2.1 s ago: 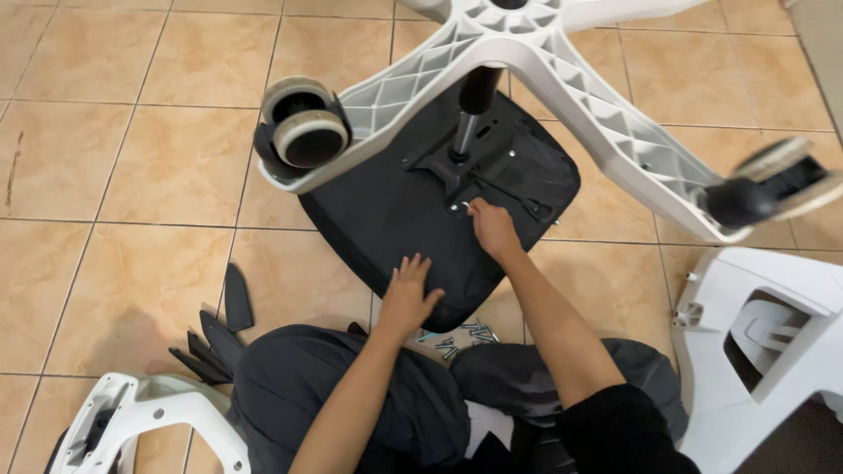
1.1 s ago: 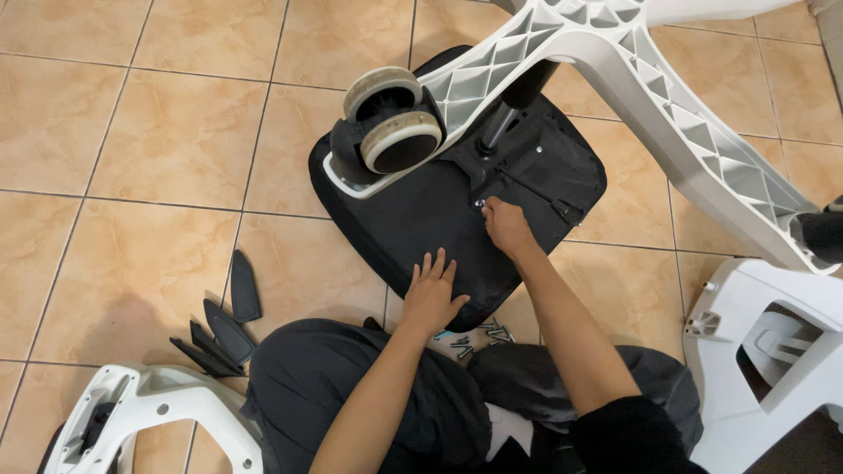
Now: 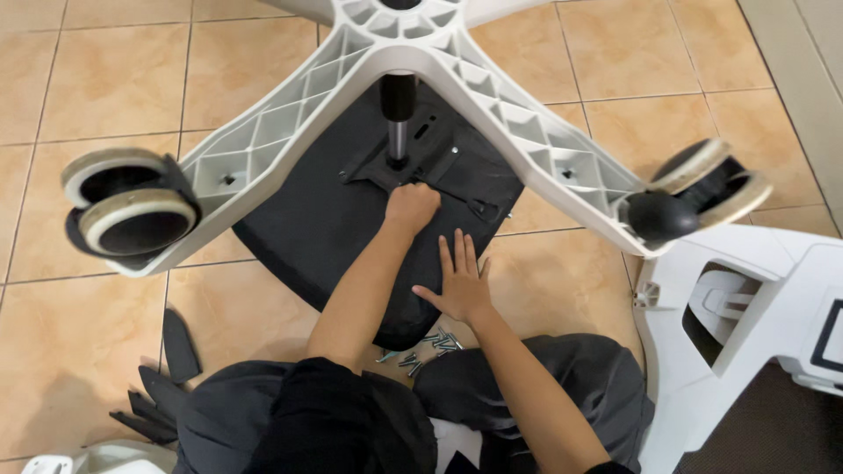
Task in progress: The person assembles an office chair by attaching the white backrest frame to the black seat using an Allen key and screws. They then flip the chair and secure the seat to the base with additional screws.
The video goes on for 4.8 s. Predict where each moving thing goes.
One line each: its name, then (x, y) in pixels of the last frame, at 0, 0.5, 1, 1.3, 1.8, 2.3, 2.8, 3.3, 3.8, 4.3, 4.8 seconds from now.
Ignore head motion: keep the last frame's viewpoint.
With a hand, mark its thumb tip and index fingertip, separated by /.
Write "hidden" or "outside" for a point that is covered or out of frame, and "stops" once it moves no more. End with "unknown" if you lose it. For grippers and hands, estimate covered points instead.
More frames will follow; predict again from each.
silver Allen key: hidden (393, 199) (398, 212) (397, 209) (396, 231) (426, 190) (423, 195) (391, 218) (377, 221) (391, 212) (390, 216)
left hand: (431, 200)/(425, 198) (383, 201)/(374, 186) (392, 206)/(394, 191) (397, 215)/(393, 192) (409, 243)/(395, 253) (421, 212)/(421, 210) (408, 218)/(407, 218) (378, 216)/(379, 211) (357, 234)/(361, 227) (380, 218)/(382, 214) (379, 224)/(382, 218)

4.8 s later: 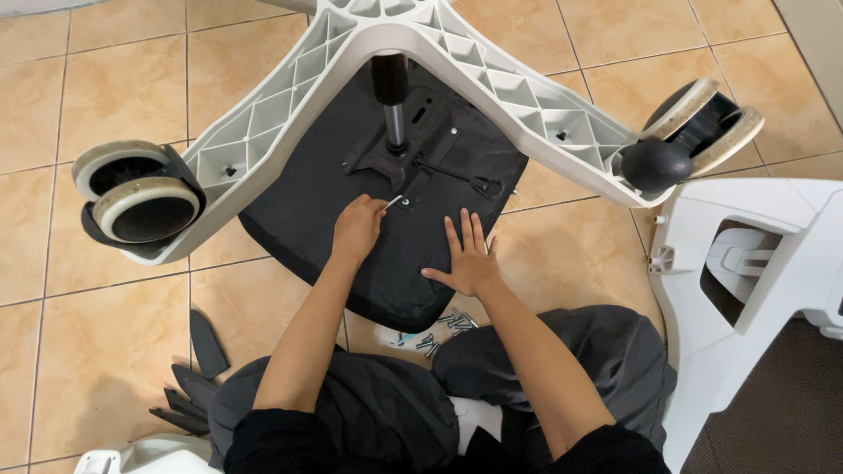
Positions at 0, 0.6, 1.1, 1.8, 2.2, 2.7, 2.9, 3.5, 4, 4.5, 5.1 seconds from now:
silver Allen key: (393, 201) (394, 203) (428, 207) (392, 205) (433, 193) (391, 203) (415, 215) (396, 191) (421, 200) (401, 194) (397, 203)
left hand: (383, 211)/(385, 204) (383, 210)/(386, 206) (428, 215)/(429, 202) (382, 219)/(387, 195) (426, 212)/(433, 184) (380, 215)/(382, 191) (416, 234)/(422, 204) (387, 192)/(387, 169) (435, 233)/(444, 197) (395, 196)/(391, 169) (439, 204)/(436, 176)

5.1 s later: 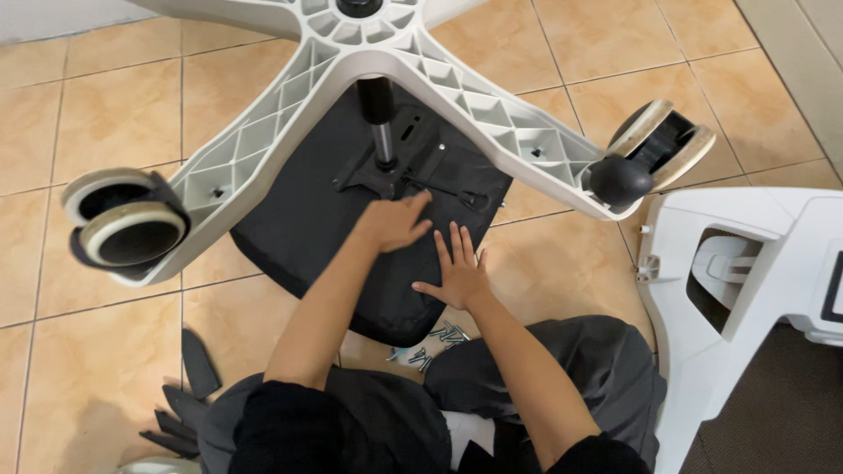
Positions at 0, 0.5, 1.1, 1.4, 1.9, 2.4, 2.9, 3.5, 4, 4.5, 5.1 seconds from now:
silver Allen key: (385, 222) (382, 230) (388, 212) (377, 229) hidden hidden hidden (373, 296) (378, 296) (379, 293) (371, 275)
silver screw: (392, 217) (389, 218) (392, 217) (391, 216) hidden hidden hidden hidden hidden (410, 219) (420, 287)
left hand: (426, 223)/(423, 196) (380, 245)/(377, 215) (382, 202)/(381, 190) (369, 242)/(365, 219) (391, 217)/(390, 210) (398, 211)/(390, 210) (398, 208)/(391, 207) (367, 261)/(369, 264) (372, 262)/(376, 267) (374, 259)/(377, 263) (377, 265)/(374, 267)
right hand: (413, 289)/(439, 232) (409, 290)/(433, 232) (410, 291)/(434, 232) (408, 290)/(433, 231) (412, 290)/(437, 231) (414, 287)/(440, 229) (411, 285)/(437, 226) (394, 212)/(407, 208) (406, 216)/(418, 213) (426, 229)/(419, 225) (422, 289)/(420, 282)

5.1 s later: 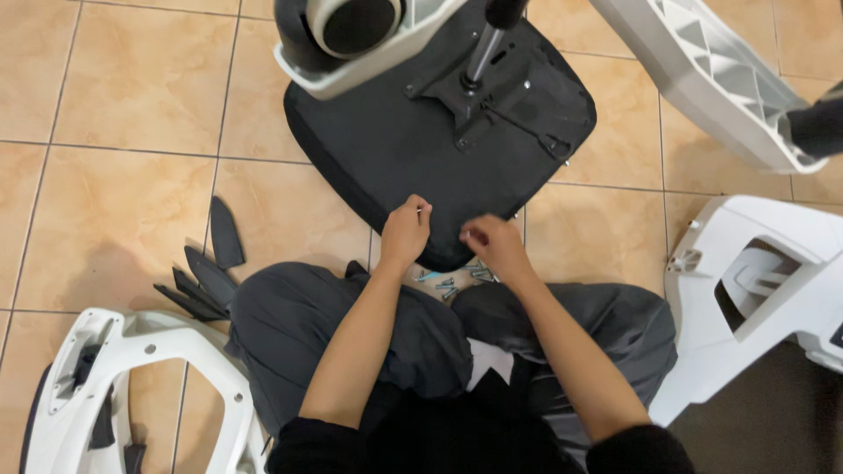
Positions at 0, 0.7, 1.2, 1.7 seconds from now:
black chair seat with white wheeled base: (461, 96) (452, 119) (449, 107) (424, 110)
left hand: (429, 204)/(424, 206) (463, 290)/(447, 226) (399, 277)/(398, 200) (358, 213)/(343, 178)
right hand: (468, 238)/(468, 231) (563, 129)/(583, 113) (553, 150)/(575, 118) (476, 218)/(492, 217)

